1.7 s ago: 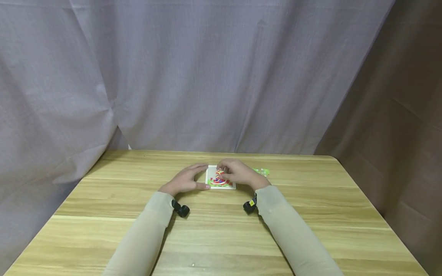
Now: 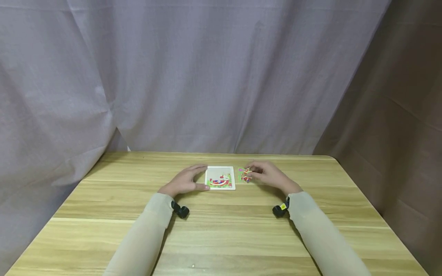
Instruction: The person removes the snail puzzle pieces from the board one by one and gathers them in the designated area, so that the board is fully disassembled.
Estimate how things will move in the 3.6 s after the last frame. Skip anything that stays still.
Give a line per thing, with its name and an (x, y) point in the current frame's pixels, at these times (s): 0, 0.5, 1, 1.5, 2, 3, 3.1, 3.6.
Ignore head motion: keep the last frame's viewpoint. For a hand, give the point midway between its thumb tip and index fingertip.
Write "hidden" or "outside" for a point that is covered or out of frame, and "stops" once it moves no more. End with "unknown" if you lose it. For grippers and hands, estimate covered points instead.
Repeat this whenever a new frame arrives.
snail puzzle piece with red and purple shell pattern: (247, 173) (255, 179) stops
right hand: (253, 172) (259, 175) (260, 178) (260, 178) (260, 178) (260, 177) (260, 177) (250, 173)

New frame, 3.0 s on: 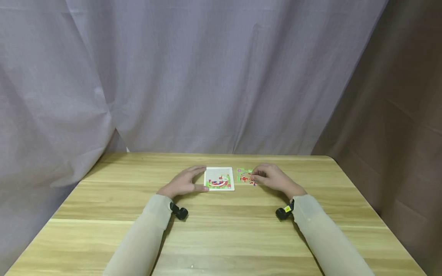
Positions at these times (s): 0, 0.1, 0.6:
right hand: (259, 177) (259, 177) (249, 173)

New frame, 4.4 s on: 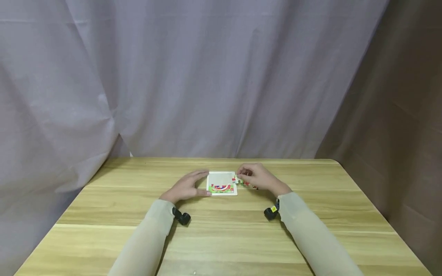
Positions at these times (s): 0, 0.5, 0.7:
white and green edge puzzle piece with red spot: (238, 180) (260, 178) (272, 182)
right hand: (244, 176) (267, 175) (278, 177)

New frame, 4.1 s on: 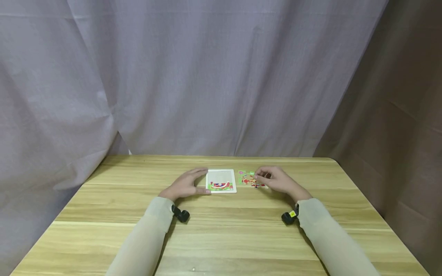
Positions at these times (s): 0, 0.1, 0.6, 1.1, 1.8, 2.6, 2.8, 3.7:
right hand: (261, 178) (253, 179) (218, 185) (219, 186) (217, 183) (219, 183) (219, 182) (225, 179)

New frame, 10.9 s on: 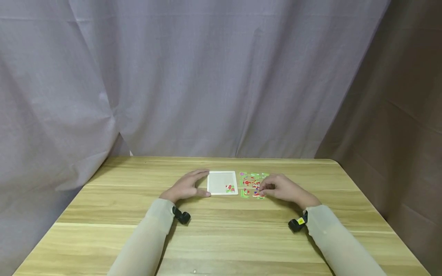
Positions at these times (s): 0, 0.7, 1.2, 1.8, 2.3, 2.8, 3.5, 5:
corner puzzle piece with red mushroom: (230, 189) (230, 189) (230, 189) (230, 189) (230, 189) (230, 188) (230, 187) (272, 194)
right hand: (267, 193) (267, 193) (266, 193) (258, 192) (238, 185) (236, 187) (236, 183) (277, 190)

